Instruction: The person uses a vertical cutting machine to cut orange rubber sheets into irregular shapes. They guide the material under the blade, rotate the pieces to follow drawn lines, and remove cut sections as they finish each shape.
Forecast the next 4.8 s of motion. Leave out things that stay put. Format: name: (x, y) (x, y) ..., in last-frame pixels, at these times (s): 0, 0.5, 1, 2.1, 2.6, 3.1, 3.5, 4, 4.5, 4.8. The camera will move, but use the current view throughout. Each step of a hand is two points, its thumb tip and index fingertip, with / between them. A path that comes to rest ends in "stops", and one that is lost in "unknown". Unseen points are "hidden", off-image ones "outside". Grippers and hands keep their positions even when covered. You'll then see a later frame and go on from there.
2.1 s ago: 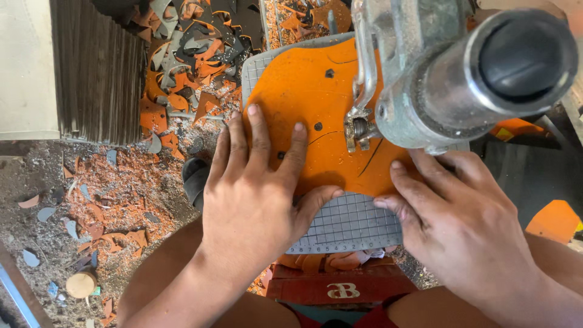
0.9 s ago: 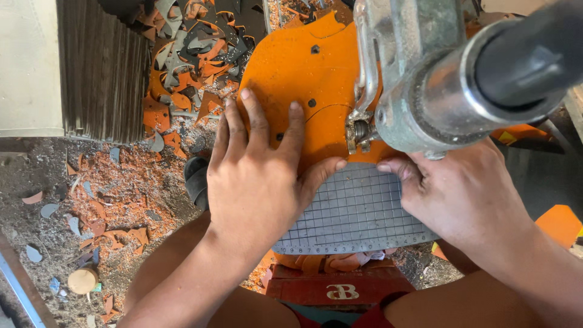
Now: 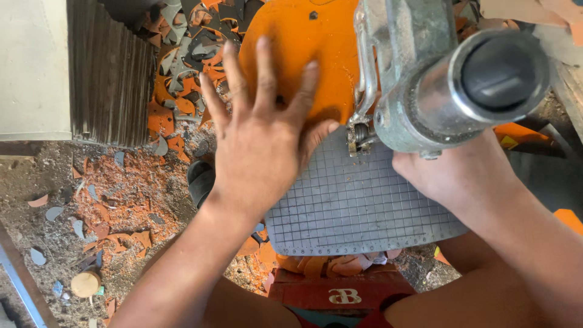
large orange rubber sheet: (310, 55) (306, 59) (309, 34) (388, 174) (380, 179) (386, 172) (385, 168) (384, 163) (385, 157) (381, 157)
rounded orange rubber cutout: hidden (324, 104) (276, 115) hidden hidden hidden hidden hidden hidden hidden
left hand: (337, 124)/(310, 65) (320, 149)/(302, 96) (234, 142)/(243, 118) (306, 198)/(319, 176) (302, 203)/(309, 185) (313, 205)/(316, 185) (310, 195)/(311, 181) (313, 178)/(303, 165) (315, 156)/(291, 132) (311, 145)/(292, 120)
right hand: (398, 142)/(391, 129) (396, 138)/(390, 127) (400, 148)/(400, 133) (448, 195)/(427, 151) (451, 171)/(443, 156) (464, 157)/(448, 150) (461, 156)/(450, 149) (454, 151)/(446, 144) (438, 180)/(441, 142) (435, 183)/(449, 143)

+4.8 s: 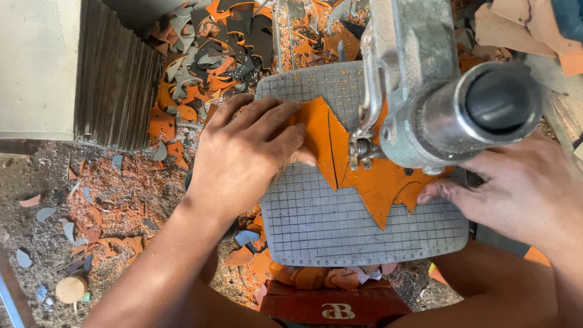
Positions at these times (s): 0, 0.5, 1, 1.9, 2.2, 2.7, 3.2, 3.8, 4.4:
large orange rubber sheet: (379, 173) (378, 177) (380, 187) (391, 210) (380, 214) (372, 216) (376, 209) (373, 197) (369, 186)
left hand: (313, 158)/(295, 134) (312, 144)/(294, 117) (321, 135)/(297, 94) (308, 193)/(317, 173) (334, 263)/(315, 221) (374, 297)/(322, 239) (361, 257)/(326, 231) (344, 254)/(321, 216) (325, 223)/(316, 188)
right hand: (429, 202)/(444, 164) (424, 211)/(435, 162) (403, 228)/(422, 165) (397, 286)/(400, 199) (437, 279)/(411, 235) (429, 275)/(411, 238) (421, 272)/(415, 228) (424, 259)/(410, 220) (416, 249)/(401, 215)

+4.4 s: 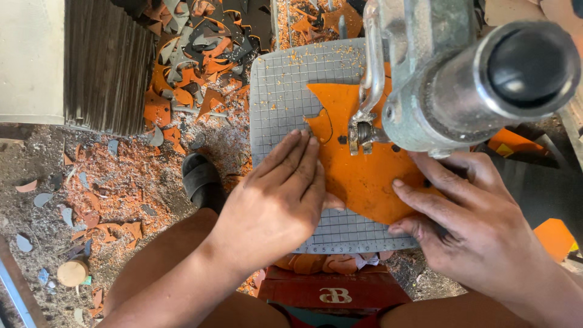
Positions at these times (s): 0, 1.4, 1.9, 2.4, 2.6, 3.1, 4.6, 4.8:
large orange rubber sheet: (369, 159) (365, 149) (365, 149) (367, 163) (366, 163) (364, 163) (382, 138) (381, 133)
left hand: (323, 197)/(314, 161) (318, 152)/(316, 112) (321, 134)/(314, 95) (381, 255)/(343, 197) (369, 242)/(337, 193) (373, 231)/(325, 172) (334, 204)/(319, 155) (333, 201)/(318, 149)
right hand: (416, 224)/(401, 189) (359, 202)/(376, 165) (368, 190)/(401, 150) (418, 153)/(405, 110) (418, 158)/(401, 107) (405, 173)/(395, 95) (405, 176)/(432, 159) (398, 171)/(424, 146)

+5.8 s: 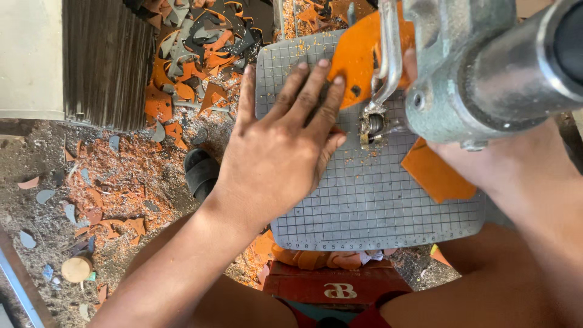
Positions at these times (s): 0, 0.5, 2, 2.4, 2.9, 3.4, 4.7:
large orange rubber sheet: (369, 59) (331, 77) (353, 82) (344, 79) (328, 71) (310, 66) (253, 83)
left hand: (343, 131)/(336, 83) (341, 229)/(323, 168) (330, 148)/(329, 128) (328, 147)/(329, 123) (334, 152)/(330, 119) (338, 150)/(333, 110) (323, 141)/(320, 127)
right hand: (418, 127)/(416, 94) (433, 276)/(413, 237) (434, 185)/(415, 165) (437, 165)/(410, 147) (441, 149)/(423, 108) (425, 105)/(406, 68) (408, 97)/(395, 58)

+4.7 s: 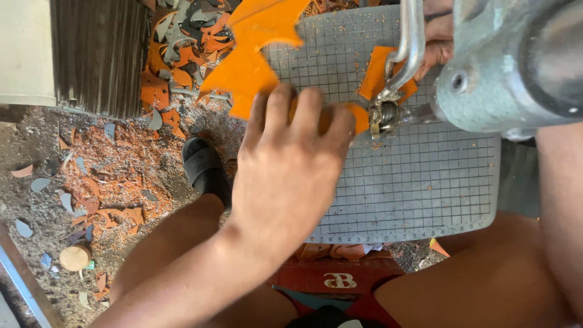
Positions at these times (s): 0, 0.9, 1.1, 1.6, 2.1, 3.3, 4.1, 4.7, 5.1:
large orange rubber sheet: (255, 68) (318, 133) (319, 131) (331, 118) (332, 111) (335, 75) (358, 46) (363, 34) (311, 46)
small angular orange rubber piece: (384, 73) (458, 52) hidden hidden hidden hidden hidden hidden hidden
small curved orange rubber piece: hidden hidden hidden hidden hidden hidden (406, 131) (406, 137) (426, 155)
left hand: (332, 131)/(329, 116) (289, 208)/(293, 167) (311, 213)/(305, 167) (348, 185)/(337, 144) (352, 174)/(336, 138) (351, 136)/(341, 103) (348, 113)/(363, 83) (319, 94)/(349, 68) (313, 120)/(311, 99)
right hand: (422, 83)/(408, 40) (426, 210)/(412, 167) (431, 215)/(417, 172) (439, 175)/(422, 162) (443, 166)/(420, 154) (446, 138)/(430, 126) (413, 150)/(420, 131) (406, 165)/(426, 142) (423, 199)/(446, 176)

